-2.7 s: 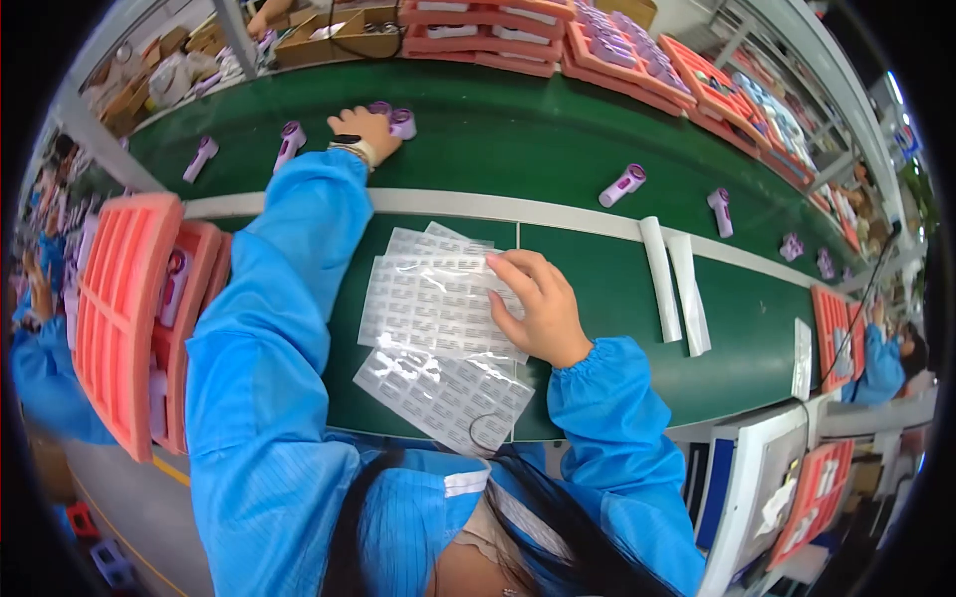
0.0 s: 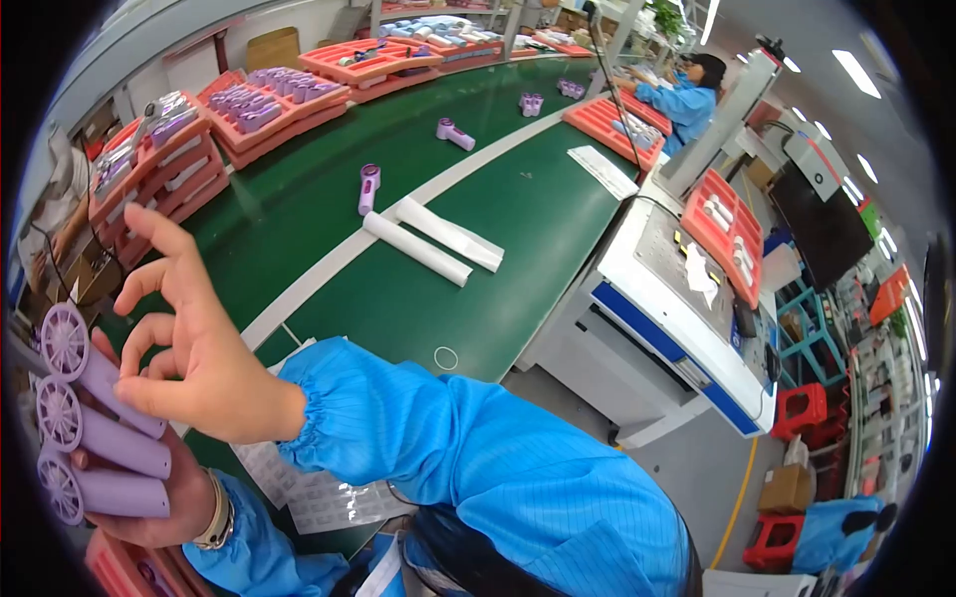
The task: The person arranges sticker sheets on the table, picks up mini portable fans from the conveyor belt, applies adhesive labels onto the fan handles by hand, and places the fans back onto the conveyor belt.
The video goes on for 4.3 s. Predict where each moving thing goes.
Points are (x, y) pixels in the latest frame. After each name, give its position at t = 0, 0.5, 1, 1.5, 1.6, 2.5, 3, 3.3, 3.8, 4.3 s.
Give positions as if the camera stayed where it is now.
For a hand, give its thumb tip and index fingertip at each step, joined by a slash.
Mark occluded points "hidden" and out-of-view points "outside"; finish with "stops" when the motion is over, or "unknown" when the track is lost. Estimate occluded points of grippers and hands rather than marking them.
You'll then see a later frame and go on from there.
bunch of three purple mini fans: (97, 433) (97, 386) (106, 401) (110, 415) (110, 420) (104, 421) (102, 421) (104, 397) (100, 413) (99, 420)
left hand: (78, 495)/(62, 379) (76, 448)/(68, 371) (81, 458)/(80, 405) (91, 492)/(86, 428) (87, 484)/(81, 422) (95, 508)/(94, 435) (94, 498)/(85, 427) (84, 459)/(84, 406) (87, 479)/(84, 409) (91, 490)/(87, 409)
right hand: (134, 395)/(150, 207) (136, 423)/(81, 320) (134, 372)/(167, 206) (134, 384)/(169, 204) (132, 383)/(172, 201) (135, 425)/(130, 267) (145, 413)/(131, 273) (128, 390)/(141, 252) (143, 453)/(143, 443) (149, 471)/(148, 460)

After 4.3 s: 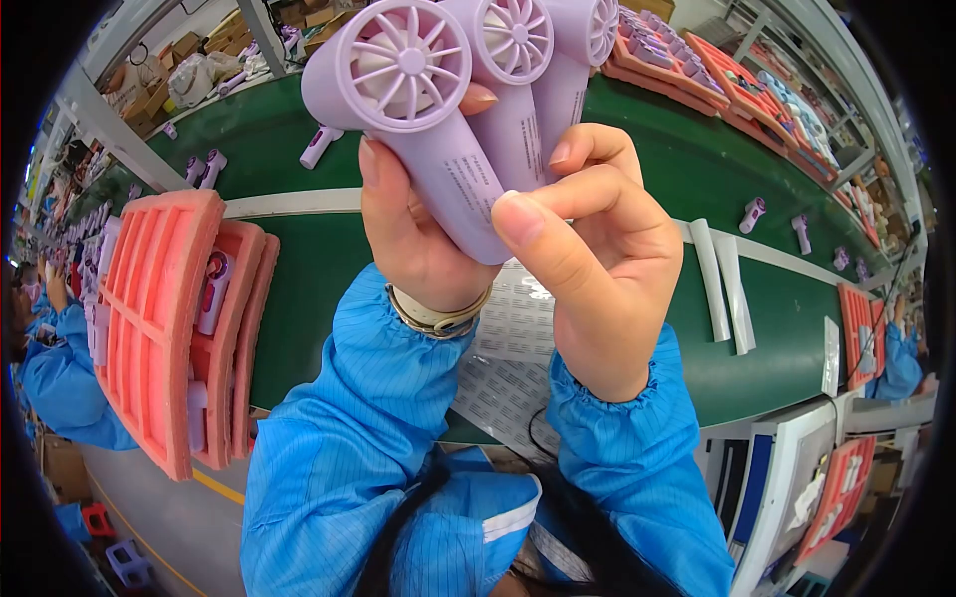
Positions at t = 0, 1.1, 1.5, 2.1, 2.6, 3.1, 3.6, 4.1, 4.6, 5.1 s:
bunch of three purple mini fans: (471, 112) (523, 105) (498, 96) (477, 94) (468, 94) (445, 89) (453, 83) (474, 75) (469, 73) (464, 76)
left hand: (321, 150)/(465, 85) (371, 123)/(491, 105) (356, 110)/(469, 79) (346, 145)/(453, 105) (335, 156)/(444, 111) (315, 170)/(433, 113) (314, 159)/(431, 114) (326, 123)/(420, 77) (320, 110)/(411, 60) (309, 117)/(412, 76)
right hand: (498, 232)/(513, 222) (469, 234)/(501, 205) (475, 290)/(514, 259) (535, 193)/(561, 156) (544, 183)/(584, 105) (527, 188)/(569, 115) (495, 184)/(555, 134) (480, 253)/(430, 142) (477, 261)/(396, 176) (480, 292)/(411, 143)

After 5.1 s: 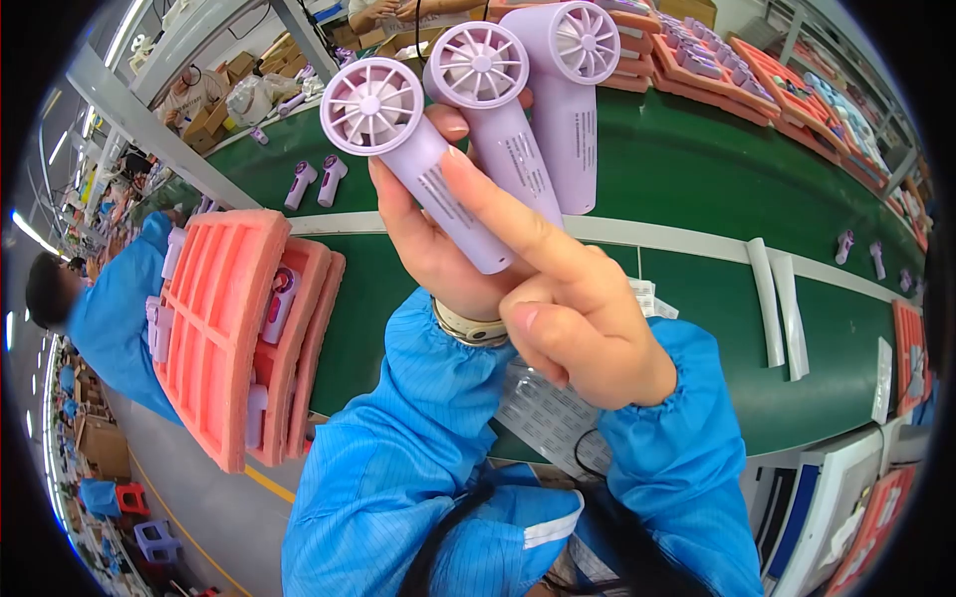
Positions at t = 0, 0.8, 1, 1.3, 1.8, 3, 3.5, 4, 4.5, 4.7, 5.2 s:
bunch of three purple mini fans: (493, 131) (698, 167) (703, 176) (697, 192) (750, 192) stops
bunch of three purple mini fans: hidden (397, 183) (397, 183) (397, 183) (397, 183) (397, 183) (397, 183) (397, 183) (397, 183) (397, 183) (421, 160)
clear sticker sheet with printed labels: (577, 327) (577, 327) (577, 327) (577, 327) (567, 327) (555, 316) (554, 322) (552, 326) (558, 324) (558, 326) (566, 306)
left hand: (363, 158)/(455, 120) (561, 110)/(596, 117) (637, 172)/(631, 154) (634, 197)/(633, 178) (545, 305)/(543, 276) (520, 265)/(513, 268) (526, 269)/(515, 276) (530, 270)/(519, 274) (537, 276)/(520, 283) (535, 280)/(520, 285) (463, 168)/(424, 169)
right hand: (523, 323)/(458, 185) (874, 234)/(854, 121) (902, 241)/(893, 137) (914, 256)/(907, 171) (608, 257)/(594, 237) (550, 278)/(551, 262) (541, 273)/(534, 236) (546, 284)/(546, 220) (556, 270)/(573, 202) (557, 278)/(555, 224) (556, 282)/(559, 235)

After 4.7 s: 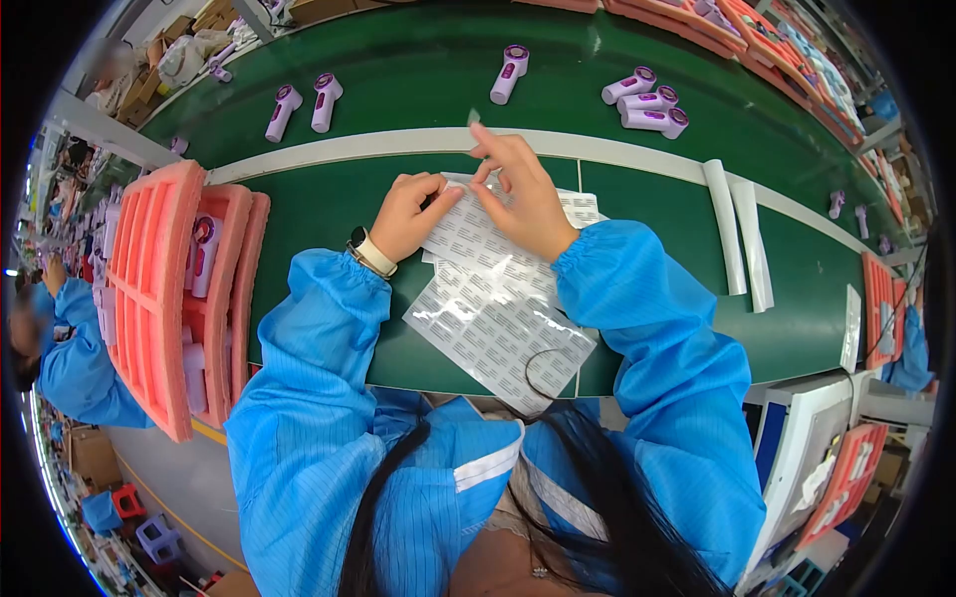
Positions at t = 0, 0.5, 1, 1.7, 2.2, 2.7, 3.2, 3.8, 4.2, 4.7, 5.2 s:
bunch of three purple mini fans: (324, 103) (336, 85) (514, 59) (350, 31) outside outside outside outside outside outside outside
clear sticker sheet with printed labels: (485, 243) (491, 222) stops
left hand: (458, 196)/(443, 203) (385, 90)/(348, 97) (505, 88)/(490, 72) (335, 33)/(360, 30) (156, 95)/(240, 22) (163, 114)/(233, 39) (196, 84)/(287, 8) (215, 82)/(305, 1) (222, 75)/outside (220, 83)/(323, 4) (295, 21)/outside
right hand: (479, 191)/(470, 130) (478, 195)/(472, 140) (518, 165)/(543, 102) (511, 96)/(578, 5) (449, 1)/outside (448, 7)/outside (420, 11)/outside (440, 8)/outside (370, 54)/(394, 38) (355, 66)/(378, 53) (426, 8)/(493, 1)

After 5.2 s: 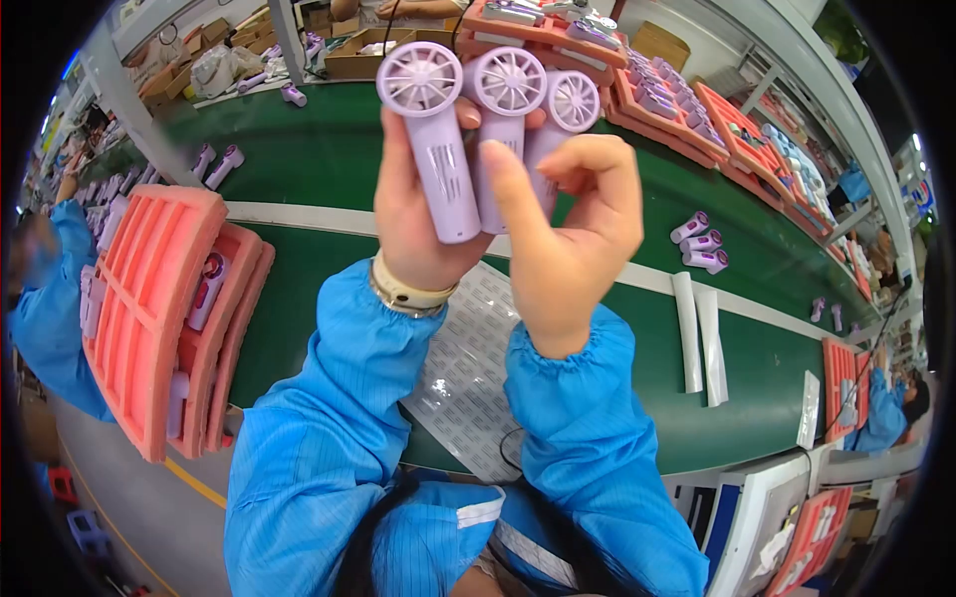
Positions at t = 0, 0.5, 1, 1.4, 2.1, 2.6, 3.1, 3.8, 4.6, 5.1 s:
bunch of three purple mini fans: (485, 131) (472, 172) (478, 189) (478, 190) (521, 211) stops
clear sticker sheet with printed labels: (475, 318) (475, 318) (475, 318) (475, 318) (475, 318) (514, 330) (480, 268) (479, 273) (489, 290) (479, 284)
left hand: (373, 117)/(464, 114) (484, 207)/(481, 181) (485, 203)/(477, 185) (476, 194)/(469, 183) (466, 246)/(469, 224) (483, 291)/(484, 271) (443, 240)/(439, 238) (445, 240)/(445, 237) (456, 259)/(450, 257) (451, 255)/(447, 256)
right hand: (494, 158)/(546, 167) (743, 594)/(746, 577) (694, 581)/(702, 560) (713, 577)/(719, 561) (822, 451)/(844, 434) (539, 284)/(535, 263) (532, 266)/(535, 245) (540, 257)/(537, 244) (535, 267)/(536, 273) (533, 265)/(532, 265)

